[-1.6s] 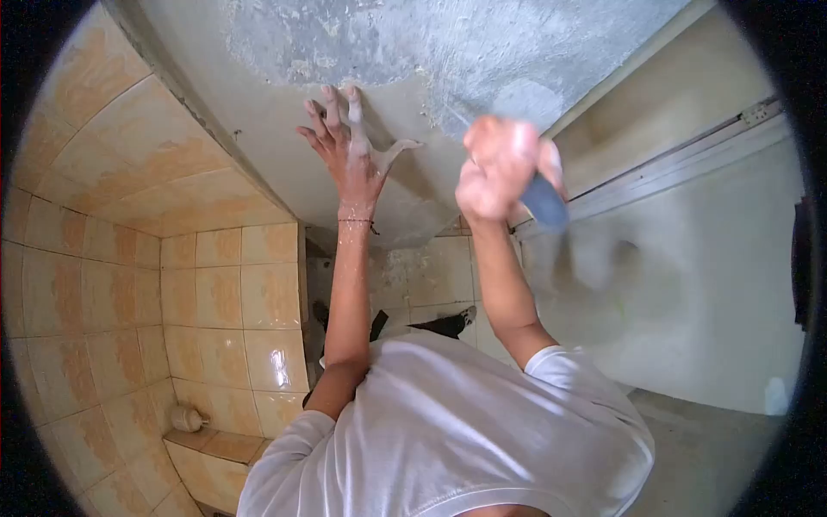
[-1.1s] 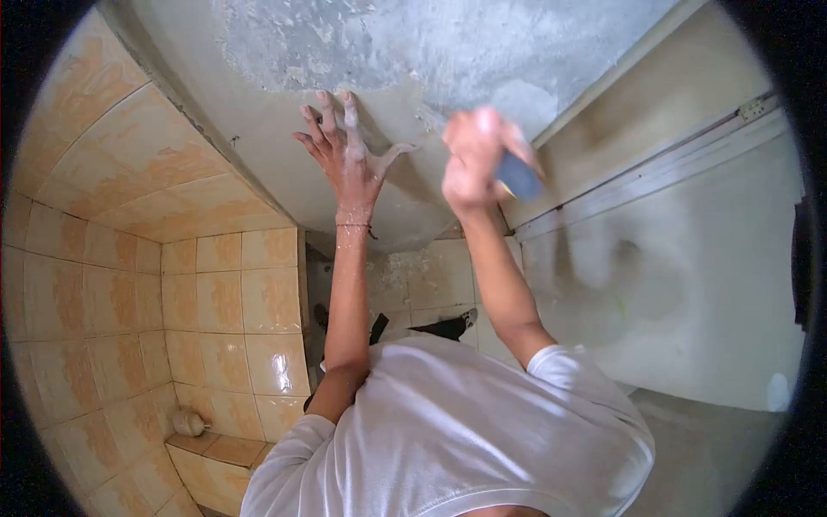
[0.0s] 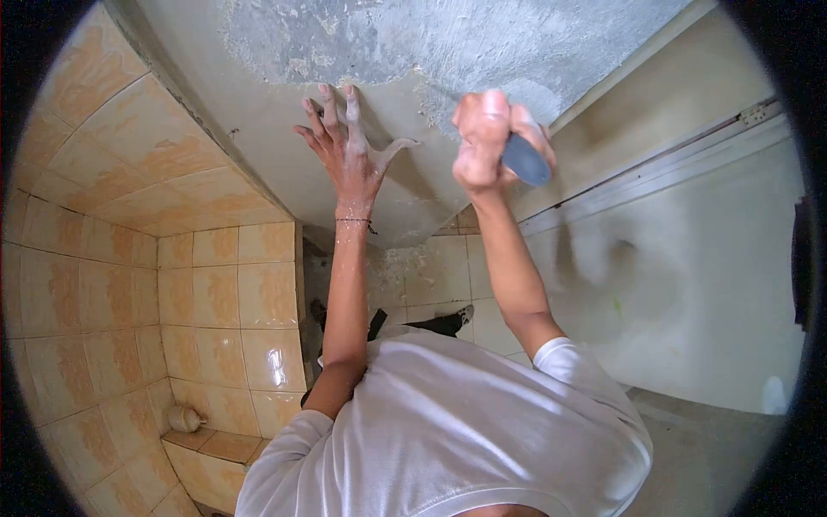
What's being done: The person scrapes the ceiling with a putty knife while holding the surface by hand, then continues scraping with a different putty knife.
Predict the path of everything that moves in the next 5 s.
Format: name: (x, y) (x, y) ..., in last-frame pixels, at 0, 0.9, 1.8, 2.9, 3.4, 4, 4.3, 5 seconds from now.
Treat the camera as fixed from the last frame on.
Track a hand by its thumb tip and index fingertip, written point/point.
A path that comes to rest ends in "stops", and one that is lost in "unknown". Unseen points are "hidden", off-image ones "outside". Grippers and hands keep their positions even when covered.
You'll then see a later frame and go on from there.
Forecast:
putty knife with gray and yellow handle: (491, 132) (468, 137) (489, 162) (443, 154) (474, 147) (466, 149) (452, 132) (465, 135)
right hand: (488, 113)/(491, 127) (447, 95)/(453, 129) (480, 142)/(497, 181) (414, 151)/(445, 185) (469, 130)/(474, 164) (450, 141)/(473, 163) (439, 110)/(436, 129) (461, 110)/(463, 148)

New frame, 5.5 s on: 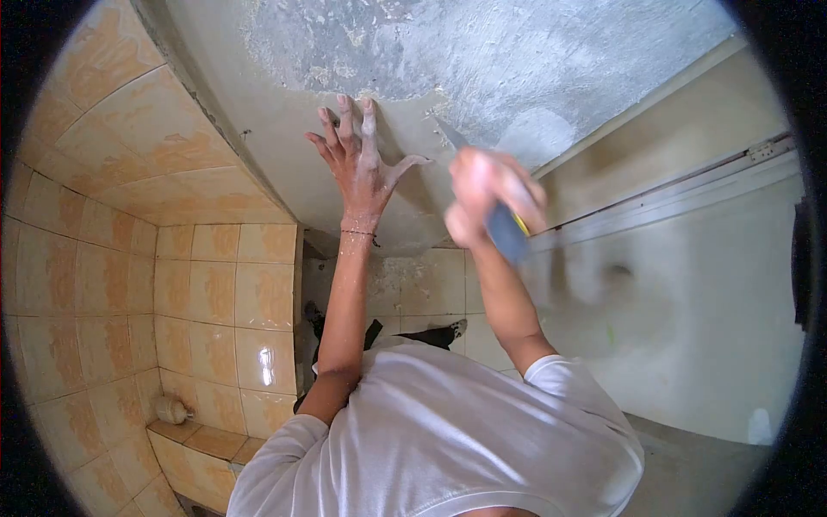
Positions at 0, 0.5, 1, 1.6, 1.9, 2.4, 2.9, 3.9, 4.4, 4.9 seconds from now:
putty knife with gray and yellow handle: (481, 184) (467, 158) (529, 178) (529, 162) (509, 162) (521, 177) (506, 192) hidden hidden hidden
right hand: (470, 157)/(479, 196) (473, 134)/(471, 158) (544, 159)/(539, 196) (548, 132)/(543, 175) (529, 134)/(519, 174) (516, 148)/(513, 167) (493, 167)/(496, 195) (502, 136)/(501, 172) (519, 131)/(519, 162) (521, 155)/(515, 192)

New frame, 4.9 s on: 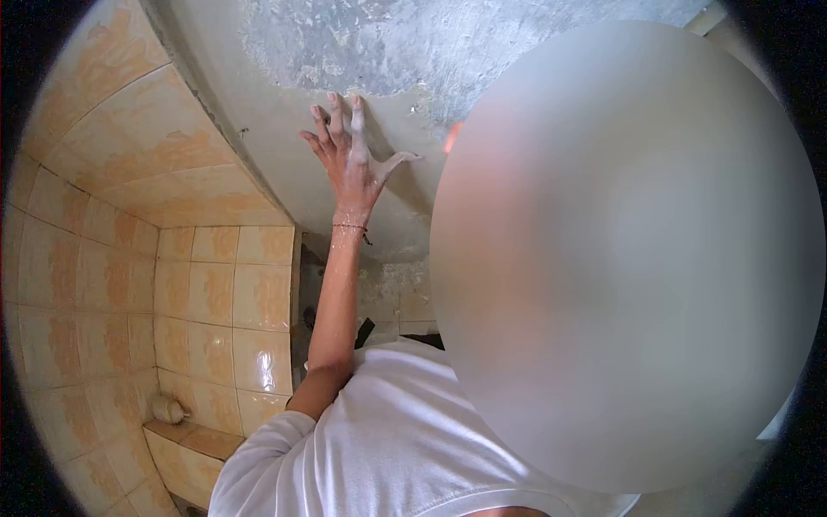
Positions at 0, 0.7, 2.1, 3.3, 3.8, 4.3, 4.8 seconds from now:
putty knife with gray and yellow handle: hidden (476, 132) (469, 140) (484, 141) (478, 142) (445, 120) (477, 134)
right hand: (491, 131)/(490, 170) (480, 92)/(460, 130) (470, 110)/(459, 150) (500, 114)/(492, 154) (492, 105)/(485, 151) (450, 91)/(443, 127) (471, 92)/(464, 134)

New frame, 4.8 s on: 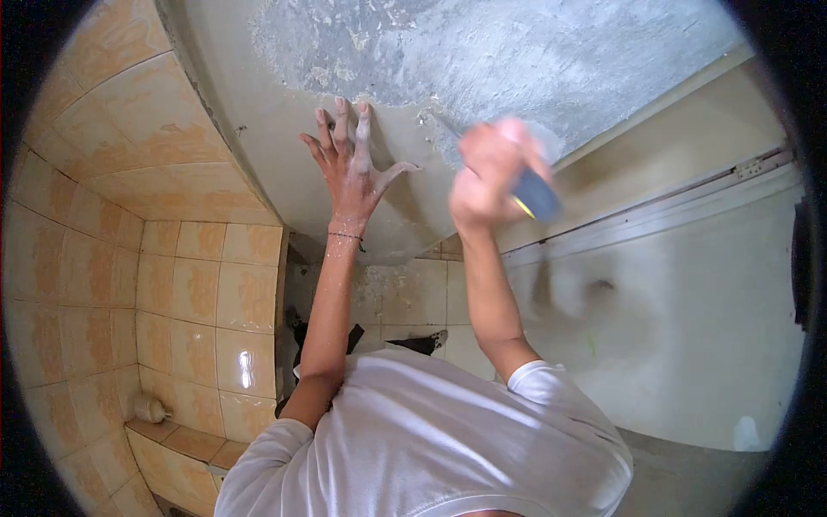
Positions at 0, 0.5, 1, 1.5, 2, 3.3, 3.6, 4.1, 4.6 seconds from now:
putty knife with gray and yellow handle: (496, 163) (500, 176) (470, 156) (511, 174) (486, 175) (506, 189) (510, 185) (511, 168) (510, 176)
right hand: (496, 119)/(481, 161) (533, 154)/(505, 182) (495, 118)/(477, 161) (554, 152)/(524, 184) (512, 132)/(488, 171) (541, 160)/(511, 184) (548, 160)/(514, 187) (554, 145)/(527, 172) (515, 168)/(510, 171)

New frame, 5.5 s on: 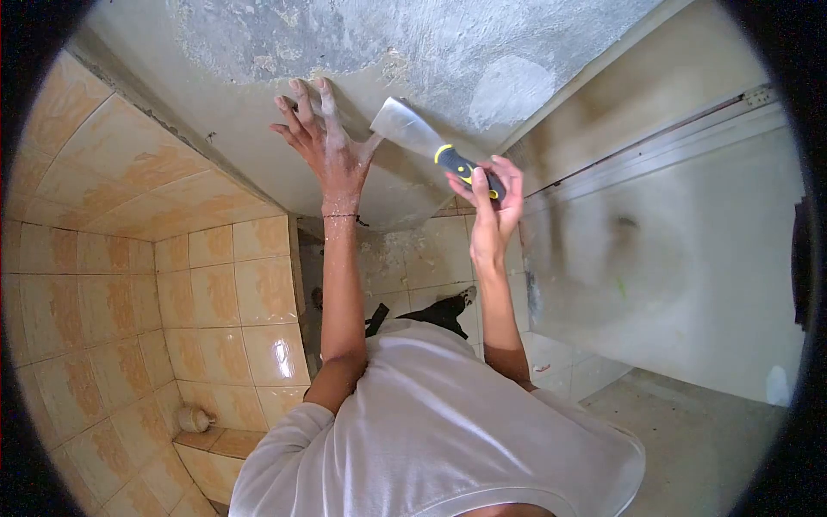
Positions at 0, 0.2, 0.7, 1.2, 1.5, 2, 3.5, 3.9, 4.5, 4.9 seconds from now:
putty knife with gray and yellow handle: (439, 153) (482, 142) (459, 166) (454, 149) (455, 147) (456, 146) (450, 145) (445, 141) stops
right hand: (481, 170)/(490, 162) (513, 179)/(503, 171) (446, 198)/(462, 158) (450, 164)/(442, 134) (452, 160)/(445, 131) (447, 154)/(441, 126) (445, 155)/(437, 123) (436, 155)/(433, 121) (437, 152)/(431, 119) (434, 152)/(426, 121)

